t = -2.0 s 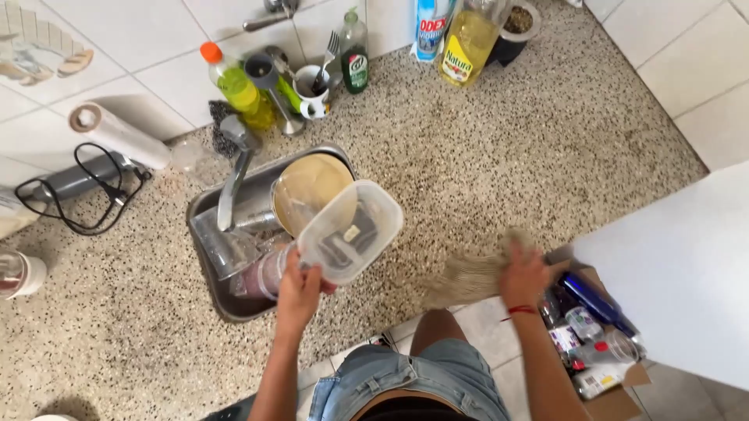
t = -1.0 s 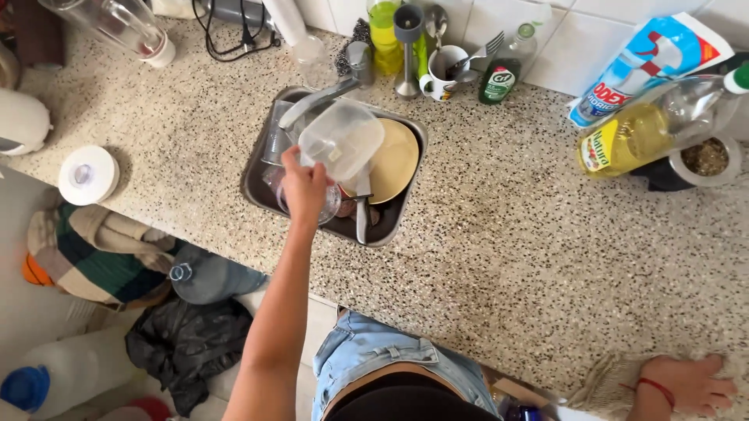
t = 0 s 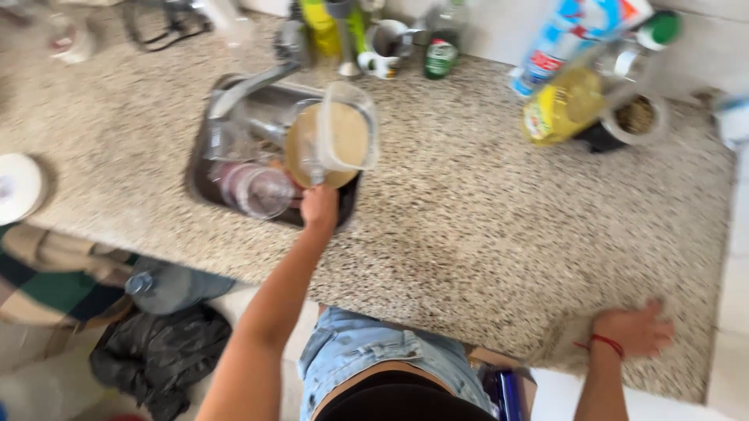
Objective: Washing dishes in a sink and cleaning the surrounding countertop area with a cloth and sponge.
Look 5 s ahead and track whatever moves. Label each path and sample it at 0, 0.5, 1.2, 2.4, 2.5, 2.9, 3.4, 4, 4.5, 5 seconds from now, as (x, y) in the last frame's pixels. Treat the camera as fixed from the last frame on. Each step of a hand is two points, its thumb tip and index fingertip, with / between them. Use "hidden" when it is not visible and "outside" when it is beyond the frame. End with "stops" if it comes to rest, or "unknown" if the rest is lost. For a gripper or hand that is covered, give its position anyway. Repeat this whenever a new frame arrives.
clear plastic food container: (339, 131) (358, 136) stops
beige cleaning cloth: (585, 334) (543, 305) (623, 188) (640, 133) (620, 139) (641, 146) (683, 163) (678, 310) (637, 401) outside
mate cup with metal straw: (627, 118) (627, 118) (627, 118) (571, 210) (572, 209) (571, 210) (603, 203) (582, 201) stops
thin black straws: hidden (339, 187) (406, 217) (512, 211) (514, 211) (511, 222) hidden hidden (518, 246) (520, 248)
left hand: (325, 196)/(325, 197) (314, 206)/(323, 200) (411, 221)/(415, 212) (592, 245)/(587, 157) (597, 243)/(588, 159) (594, 242)/(582, 175) (614, 236)/(621, 164) (598, 240)/(601, 163) (596, 244)/(609, 170) (595, 245)/(608, 170)
right hand: (627, 318)/(656, 303) (512, 283)/(538, 265) (589, 166)/(656, 129) (634, 119)/(641, 101) (615, 112)/(621, 92) (649, 123)/(655, 103) (697, 164)/(706, 145) (694, 315)/(708, 300) outside/(667, 419) outside

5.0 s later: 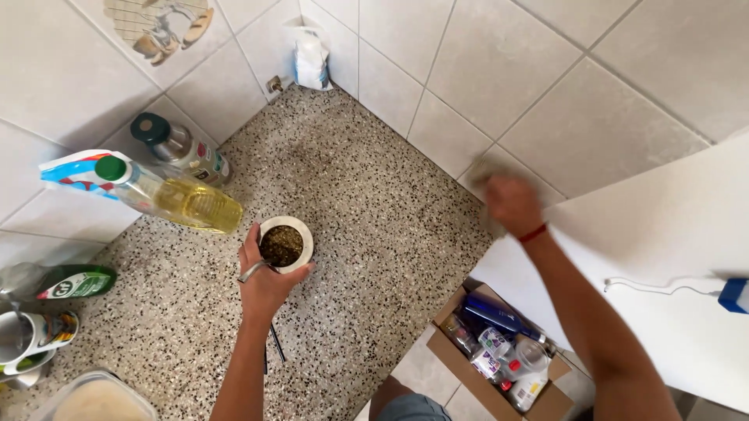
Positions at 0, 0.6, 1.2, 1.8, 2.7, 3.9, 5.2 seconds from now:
beige cleaning cloth: (489, 187) (470, 193) (474, 197) (393, 290) (378, 195) (239, 210) (246, 184)
mate cup with metal straw: (283, 246) (288, 234) (272, 123) (262, 99) stops
steel bottle with dark green cap: (181, 149) (181, 149) (181, 149) (181, 149) (176, 94) (208, 119) (208, 119)
cooking oil bottle with green cap: (178, 196) (178, 196) (178, 196) (178, 196) (178, 196) (171, 293) (171, 312)
thin black straws: (274, 343) (282, 331) (299, 211) hidden hidden (91, 321) (110, 356)
left hand: (313, 268)/(255, 223) (316, 255)/(258, 213) (302, 134)/(236, 118) (209, 140)/(169, 91) (217, 97)/(162, 70) (135, 283)/(99, 283) (168, 344)/(113, 322)
right hand: (484, 187)/(489, 189) (452, 210)/(454, 195) (462, 197)/(459, 192) (398, 294)/(395, 290) (376, 198)/(386, 194) (236, 225)/(229, 211) (246, 201)/(237, 182)

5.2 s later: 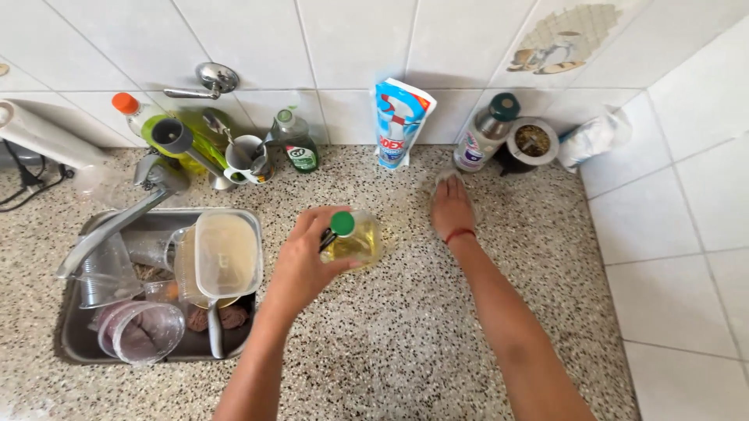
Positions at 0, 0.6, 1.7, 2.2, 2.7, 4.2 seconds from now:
beige cleaning cloth: (447, 187) (589, 291) (432, 272) (388, 158) (375, 157) (287, 308)
cooking oil bottle with green cap: (350, 236) (406, 195) (446, 137) stops
blue and white Odex cleaner pouch: (399, 123) (399, 123) (383, 128) (279, 204) (286, 227) (359, 150)
thin black straws: (326, 240) (389, 185) (376, 110) (268, 206) (270, 204) (126, 407)
left hand: (362, 267)/(346, 219) (421, 201)/(412, 160) (376, 108)/(367, 110) (246, 195)/(265, 196) (263, 201)/(271, 199) (163, 374)/(158, 369)
right hand: (435, 199)/(442, 180) (575, 288)/(581, 291) (423, 268)/(415, 247) (371, 157)/(395, 143) (359, 176)/(367, 151) (268, 324)/(260, 300)

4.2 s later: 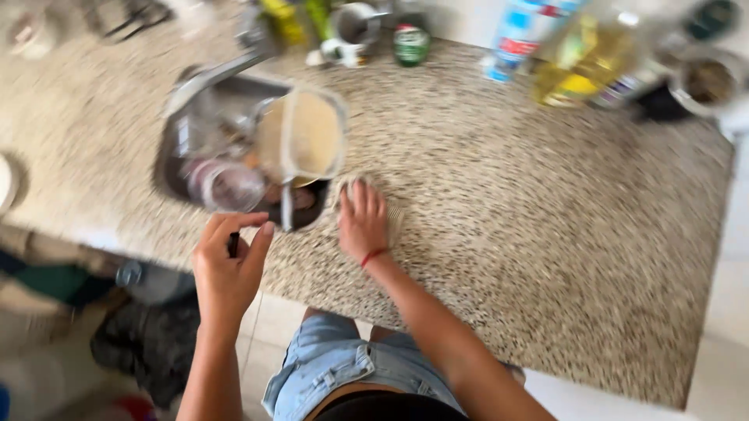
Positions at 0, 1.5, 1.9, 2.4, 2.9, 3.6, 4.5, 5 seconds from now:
beige cleaning cloth: (363, 205) (102, 172) (119, 153) (134, 230) (56, 221) outside outside outside
thin black straws: (234, 244) outside outside outside outside outside outside outside
round white blender lid: (5, 182) (5, 182) (5, 182) (5, 182) (0, 190) outside outside outside
left hand: (266, 225)/(262, 220) outside outside outside outside outside outside outside
right hand: (342, 214)/(341, 189) (109, 185)/(84, 168) (111, 165)/(106, 144) (151, 259)/(109, 243) (63, 251)/(23, 234) outside outside outside

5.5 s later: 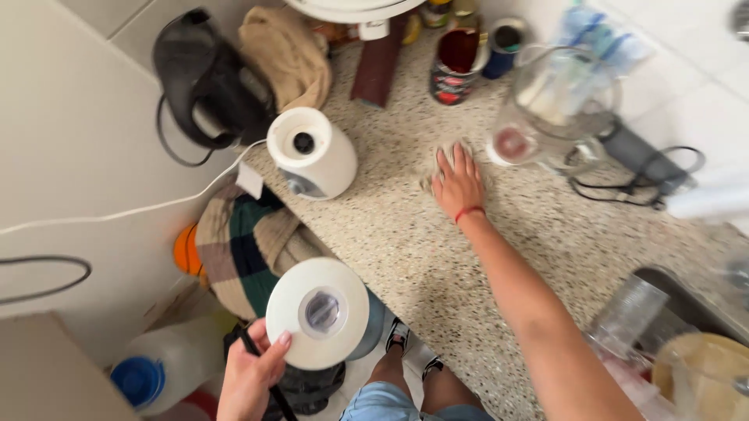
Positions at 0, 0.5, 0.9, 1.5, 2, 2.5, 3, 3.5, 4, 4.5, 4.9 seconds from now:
beige cleaning cloth: (451, 170) (567, 249) (575, 296) (575, 304) (575, 304) (582, 305) (538, 414) outside outside outside outside
thin black straws: (264, 372) (446, 194) (467, 172) (425, 136) (396, 111) (392, 142) (507, 386) outside outside outside outside
round white blender lid: (318, 312) (527, 113) (566, 79) (566, 93) stops
open black and red tin can: (458, 64) (458, 64) (458, 64) (460, 61) (459, 61) (474, 117) (576, 386) outside outside outside outside
left hand: (288, 333)/(292, 323) (491, 106)/(477, 118) (548, 75)/(519, 83) (460, 91)/(440, 49) (485, 70)/(446, 15) (486, 145)/(470, 96) outside/(589, 387) outside outside outside outside
right hand: (433, 177)/(439, 150) (540, 241)/(560, 220) (557, 288)/(579, 270) (551, 301)/(574, 287) (550, 304)/(575, 288) (556, 304)/(579, 288) (512, 419)/(529, 401) outside outside outside outside

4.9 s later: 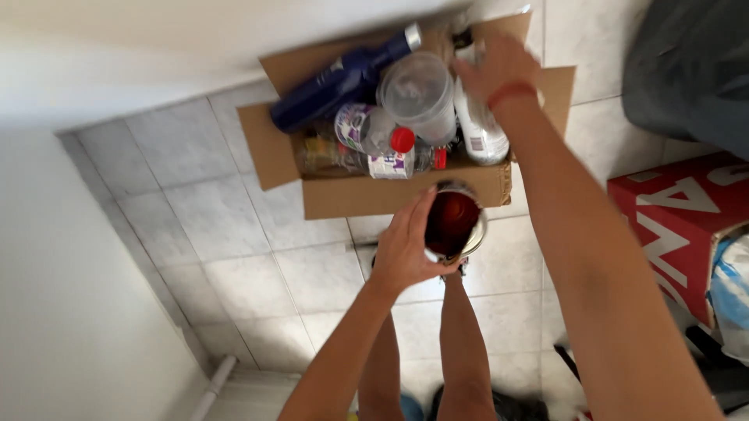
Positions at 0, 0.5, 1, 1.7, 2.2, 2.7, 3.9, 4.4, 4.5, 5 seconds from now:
beige cleaning cloth: (477, 58) (555, 115) (539, 149) (525, 150) (497, 180) (504, 268) outside outside outside outside
thin black straws: (363, 244) (392, 185) (405, 188) (409, 188) (399, 201) (457, 174) hidden hidden hidden hidden
open black and red tin can: (453, 222) (485, 160) (479, 124) (470, 103) (453, 124) (453, 124) hidden hidden hidden hidden
white glass liquor bottle: (479, 111) (514, 108) (535, 116) (527, 101) (502, 101) (502, 101) hidden hidden hidden hidden
left hand: (461, 258)/(433, 192) (482, 195)/(464, 128) (485, 163)/(441, 118) (476, 137)/(437, 99) (478, 163)/(465, 153) (479, 171)/(459, 175) outside outside outside outside
right hand: (452, 59)/(478, 52) (531, 70)/(575, 79) (553, 106)/(576, 95) (531, 93)/(556, 82) (495, 153)/(526, 128) (499, 239)/(507, 230) outside outside outside outside

